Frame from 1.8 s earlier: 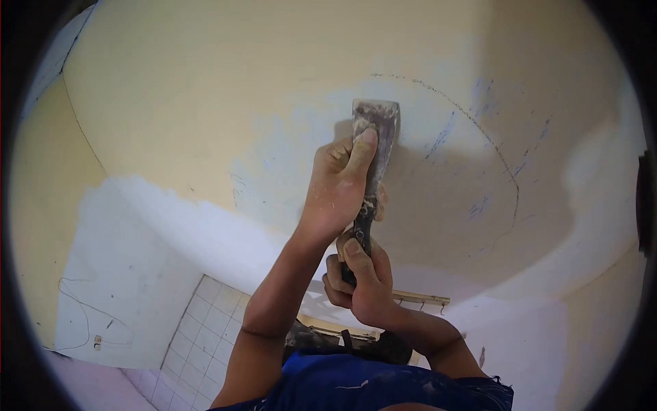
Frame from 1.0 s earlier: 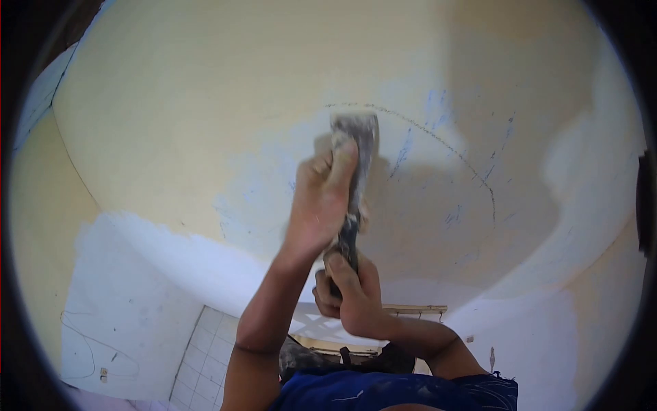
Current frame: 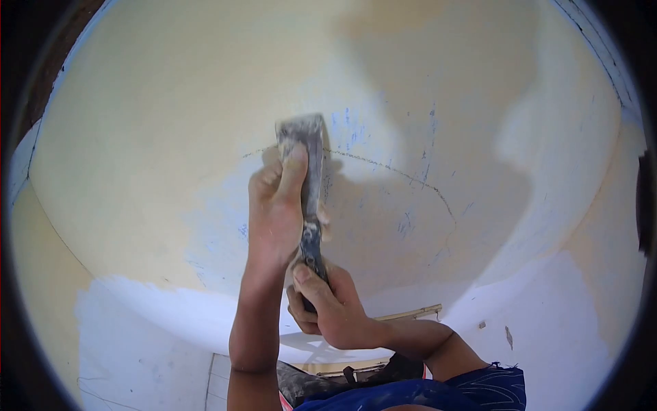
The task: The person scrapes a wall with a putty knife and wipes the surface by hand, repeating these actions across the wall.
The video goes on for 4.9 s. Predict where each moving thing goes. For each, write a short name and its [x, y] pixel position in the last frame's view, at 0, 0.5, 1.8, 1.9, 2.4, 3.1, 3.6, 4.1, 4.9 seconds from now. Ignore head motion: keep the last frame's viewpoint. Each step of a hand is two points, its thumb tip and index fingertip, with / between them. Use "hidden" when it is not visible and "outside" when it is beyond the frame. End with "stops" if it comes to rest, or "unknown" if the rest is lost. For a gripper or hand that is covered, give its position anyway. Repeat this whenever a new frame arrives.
metal putty knife with black handle: [311, 214] [318, 196] [358, 133] [362, 143] [374, 152] [390, 130] [392, 151] [401, 141] [493, 123]
left hand: [299, 145]/[325, 169] [313, 120]/[341, 154] [350, 49]/[366, 89] [354, 60]/[369, 101] [366, 63]/[377, 107] [380, 49]/[386, 97] [384, 62]/[387, 107] [393, 51]/[390, 105] [394, 163]/[388, 163]
right hand: [295, 262]/[298, 287] [306, 245]/[300, 272] [343, 175]/[332, 218] [351, 186]/[339, 228] [362, 192]/[345, 229] [389, 165]/[363, 209] [387, 180]/[366, 221] [402, 168]/[377, 210] [488, 144]/[480, 101]

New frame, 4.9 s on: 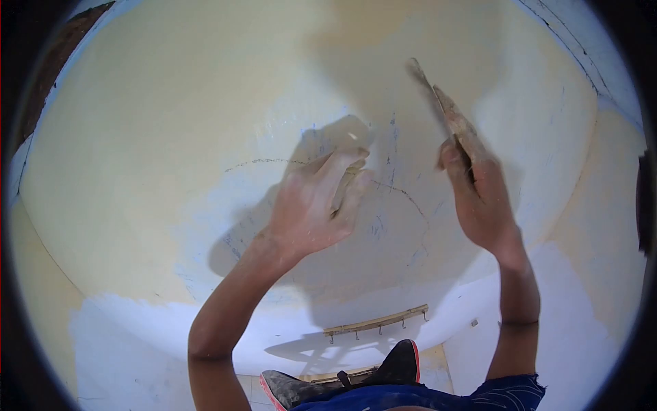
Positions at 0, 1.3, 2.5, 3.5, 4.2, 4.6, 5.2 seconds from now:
metal putty knife with black handle: [450, 125] [431, 89] [417, 95] [427, 73] [414, 70] [405, 79] [399, 91]
left hand: [361, 169]/[357, 170] [304, 168]/[317, 123] [300, 167]/[312, 125] [311, 130]/[309, 77] [311, 129]/[308, 78] [308, 133]/[307, 82] [307, 133]/[305, 81]
right hand: [445, 145]/[436, 107] [429, 122]/[414, 66] [407, 116]/[409, 101] [413, 109]/[419, 67] [401, 104]/[410, 56] [389, 117]/[398, 65] [379, 126]/[391, 69]

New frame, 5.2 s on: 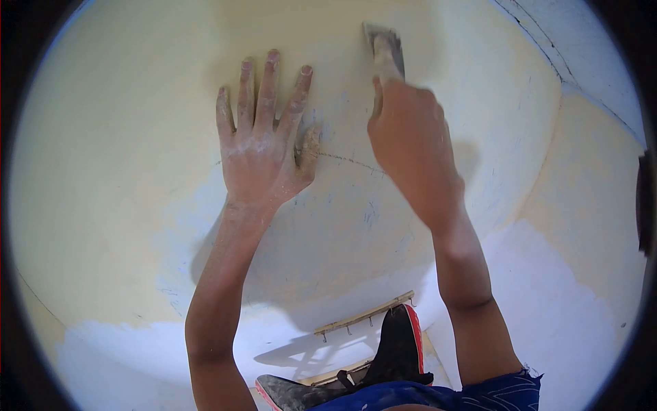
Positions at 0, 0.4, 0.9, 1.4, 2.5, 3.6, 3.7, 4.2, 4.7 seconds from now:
metal putty knife with black handle: [398, 82] [393, 74] [385, 102] [387, 100] [386, 82] [370, 78] [371, 80] [367, 101] [364, 112]
right hand: [380, 115]/[390, 62] [376, 112]/[385, 60] [374, 124]/[376, 92] [377, 124]/[381, 70] [377, 118]/[378, 66] [359, 114]/[359, 83] [360, 119]/[360, 72] [355, 128]/[355, 120] [356, 139]/[351, 84]

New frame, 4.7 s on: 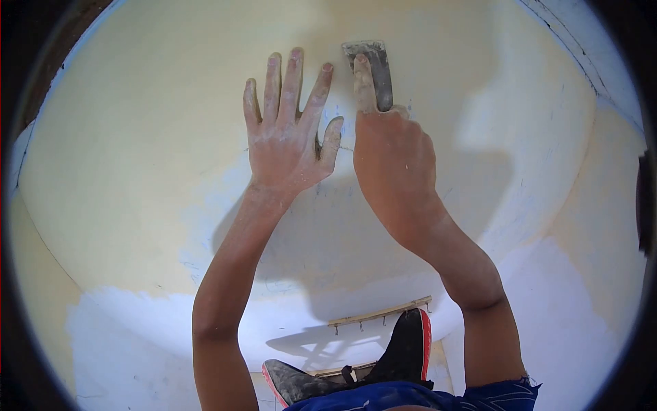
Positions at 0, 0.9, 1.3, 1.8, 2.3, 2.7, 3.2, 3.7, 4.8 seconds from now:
metal putty knife with black handle: [383, 109] [373, 115] [374, 106] [450, 55] [441, 44] [441, 50] [430, 43] [419, 45] [419, 103]
left hand: [334, 116]/[330, 66] [340, 105]/[315, 49] [338, 107]/[314, 52] [331, 112]/[315, 60] [330, 126]/[318, 73] [328, 132]/[318, 78] [324, 136]/[317, 82] [324, 142]/[320, 89] [320, 146]/[315, 94]
right hand: [376, 135]/[371, 82] [369, 134]/[363, 78] [371, 130]/[360, 72] [448, 68]/[419, 40] [441, 61]/[430, 57] [444, 65]/[419, 38] [435, 73]/[415, 43] [420, 73]/[398, 29] [412, 120]/[407, 91]

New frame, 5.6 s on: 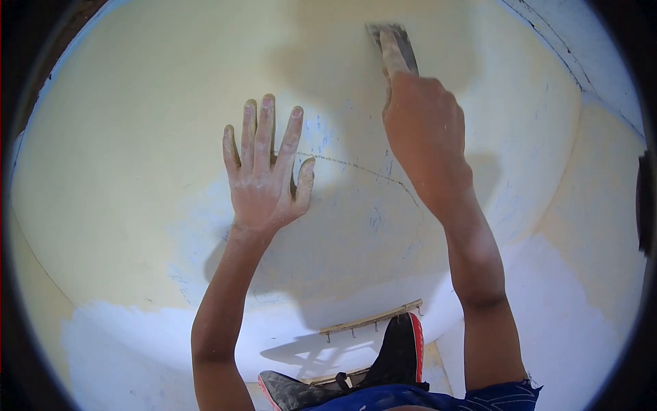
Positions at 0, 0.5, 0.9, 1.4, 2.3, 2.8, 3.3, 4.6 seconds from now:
metal putty knife with black handle: [410, 77] [411, 101] [403, 94] [398, 92] [430, 182] [433, 303] [432, 312] [419, 306]
right hand: [399, 108]/[399, 100] [400, 121]/[399, 125] [393, 116]/[392, 101] [392, 115]/[390, 77] [425, 185]/[434, 154] [429, 307]/[437, 289] [430, 317]/[437, 299] [415, 316]/[417, 298]

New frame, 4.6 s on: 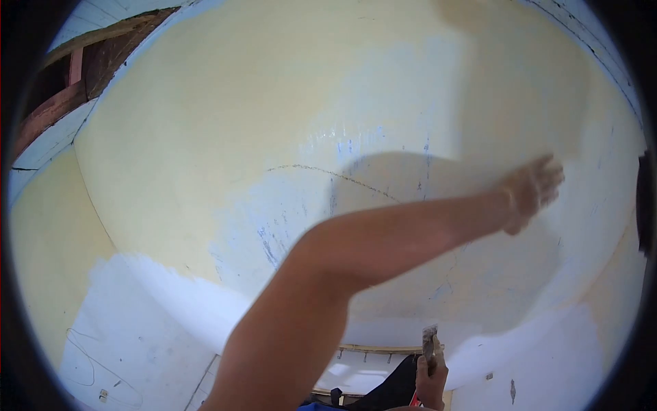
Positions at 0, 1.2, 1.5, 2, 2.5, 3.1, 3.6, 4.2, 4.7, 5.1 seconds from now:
metal putty knife with black handle: [430, 351] [421, 352] [421, 353] [428, 359] [406, 352] [421, 358] [466, 345] [518, 156] [506, 132] [505, 121]
left hand: [534, 209]/[557, 179] [322, 25]/outside [522, 206]/[545, 173] [492, 219]/[516, 176] [236, 150]/[201, 125] [515, 176]/[531, 126] [522, 221]/[547, 196] [386, 91]/[394, 41] [373, 93]/[387, 44] [372, 95]/[390, 46]
right hand: [422, 360]/[433, 343] [415, 359]/[421, 346] [414, 361]/[418, 349] [421, 366]/[431, 347] [400, 360]/[407, 340] [414, 365]/[424, 347] [458, 351]/[468, 331] [508, 163]/[507, 133] [495, 145]/[497, 140] [499, 143]/[500, 146]

